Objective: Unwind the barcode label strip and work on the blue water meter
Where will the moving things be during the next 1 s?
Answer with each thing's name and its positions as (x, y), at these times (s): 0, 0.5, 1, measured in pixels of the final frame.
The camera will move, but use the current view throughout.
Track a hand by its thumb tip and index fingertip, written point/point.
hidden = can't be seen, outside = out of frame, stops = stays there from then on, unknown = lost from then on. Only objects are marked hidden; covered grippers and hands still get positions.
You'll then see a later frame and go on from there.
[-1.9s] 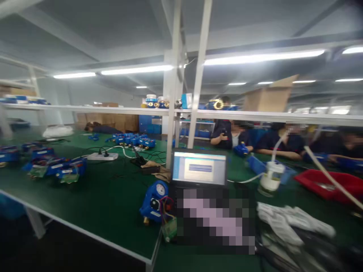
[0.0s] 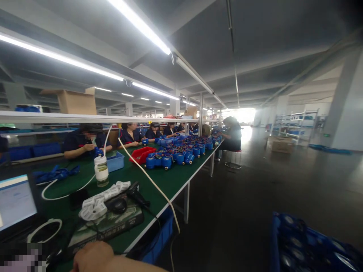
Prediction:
right hand: outside/(78, 267) outside/(79, 269) outside

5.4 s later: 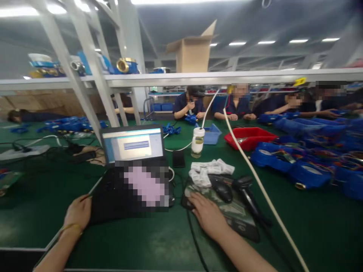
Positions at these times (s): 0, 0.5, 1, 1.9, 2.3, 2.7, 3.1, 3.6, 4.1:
pink perforated paper slip: (146, 186) (146, 186) (146, 186) (158, 236) (151, 231) (143, 238) (159, 231) (164, 226) (156, 226)
thin black cable: (187, 208) (178, 191) (181, 195) (183, 194) (193, 200) (189, 202) (190, 196) (192, 195) (186, 201)
left hand: (88, 200)/(92, 200) (97, 197)/(102, 195) (124, 210)/(127, 196) (172, 255)/(170, 235) (158, 257)/(171, 238) (152, 258)/(164, 234) (168, 253)/(175, 230) (174, 239)/(175, 220) (163, 238)/(168, 224)
right hand: (197, 209)/(188, 199) (169, 195)/(177, 189) (177, 197)/(179, 197) (181, 192)/(185, 193) (195, 199)/(196, 201) (192, 208)/(192, 203) (194, 203)/(193, 204) (195, 203)/(193, 203) (184, 216)/(183, 218)

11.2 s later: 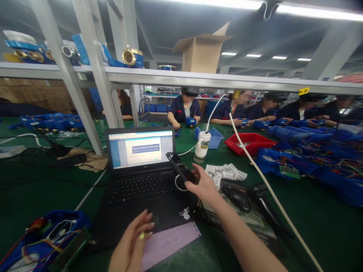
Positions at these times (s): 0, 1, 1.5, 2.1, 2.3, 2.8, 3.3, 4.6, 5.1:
black smartphone: (183, 172) (179, 196) (178, 196) (177, 197) (177, 196) (177, 195) (178, 197) (176, 193) (174, 194)
left hand: (145, 231)/(145, 211) (173, 195)/(176, 193) (171, 195)/(175, 192) (170, 194)/(174, 192) (170, 193)/(174, 189) (170, 194)/(174, 190) (173, 195)/(175, 193) (168, 192)/(170, 186) (167, 191)/(170, 187)
right hand: (188, 181)/(193, 164) (192, 192)/(186, 181) (192, 191)/(187, 183) (192, 193)/(185, 184) (190, 195)/(184, 182) (186, 202)/(184, 182) (192, 192)/(187, 183) (191, 198)/(183, 181) (189, 206)/(182, 181)

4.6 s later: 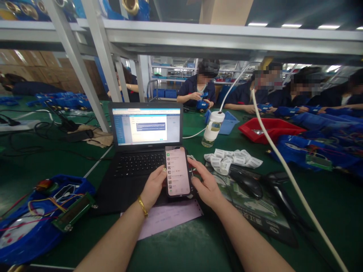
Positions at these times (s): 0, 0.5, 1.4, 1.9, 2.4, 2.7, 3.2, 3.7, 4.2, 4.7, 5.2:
black smartphone: (178, 172) (176, 171) (172, 172) (172, 172) (172, 172) (172, 172) (172, 172) (173, 173) (180, 182) (183, 187) (178, 178)
left hand: (169, 169)/(173, 165) (169, 168)/(173, 166) (164, 167)/(168, 165) (164, 168)/(168, 167) (164, 168)/(168, 166) (163, 168)/(167, 167) (164, 168)/(168, 168) (165, 168)/(169, 166) (174, 173)/(176, 180) (177, 177)/(179, 184) (171, 172)/(175, 173)
right hand: (194, 177)/(187, 159) (192, 184)/(186, 159) (186, 187)/(177, 171) (188, 187)/(176, 187) (186, 189)/(178, 170) (186, 189)/(178, 168) (185, 190)/(177, 169) (186, 185)/(180, 164) (195, 175)/(191, 157) (193, 177)/(184, 160) (188, 181)/(188, 157)

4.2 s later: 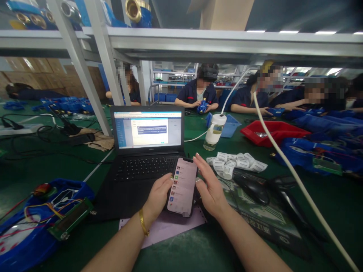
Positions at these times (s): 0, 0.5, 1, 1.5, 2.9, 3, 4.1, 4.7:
black smartphone: (183, 187) (186, 192) (181, 183) (179, 181) stops
left hand: (176, 178)/(178, 184) (179, 181)/(181, 189) (173, 176)/(177, 177) (171, 174)/(175, 172) (168, 174)/(170, 170) stops
right hand: (198, 179)/(193, 160) (196, 181)/(186, 164) (191, 186)/(191, 161) (193, 183)/(191, 161) (186, 195)/(189, 161) (188, 193)/(189, 161) (192, 188)/(190, 161) (184, 198)/(187, 162)

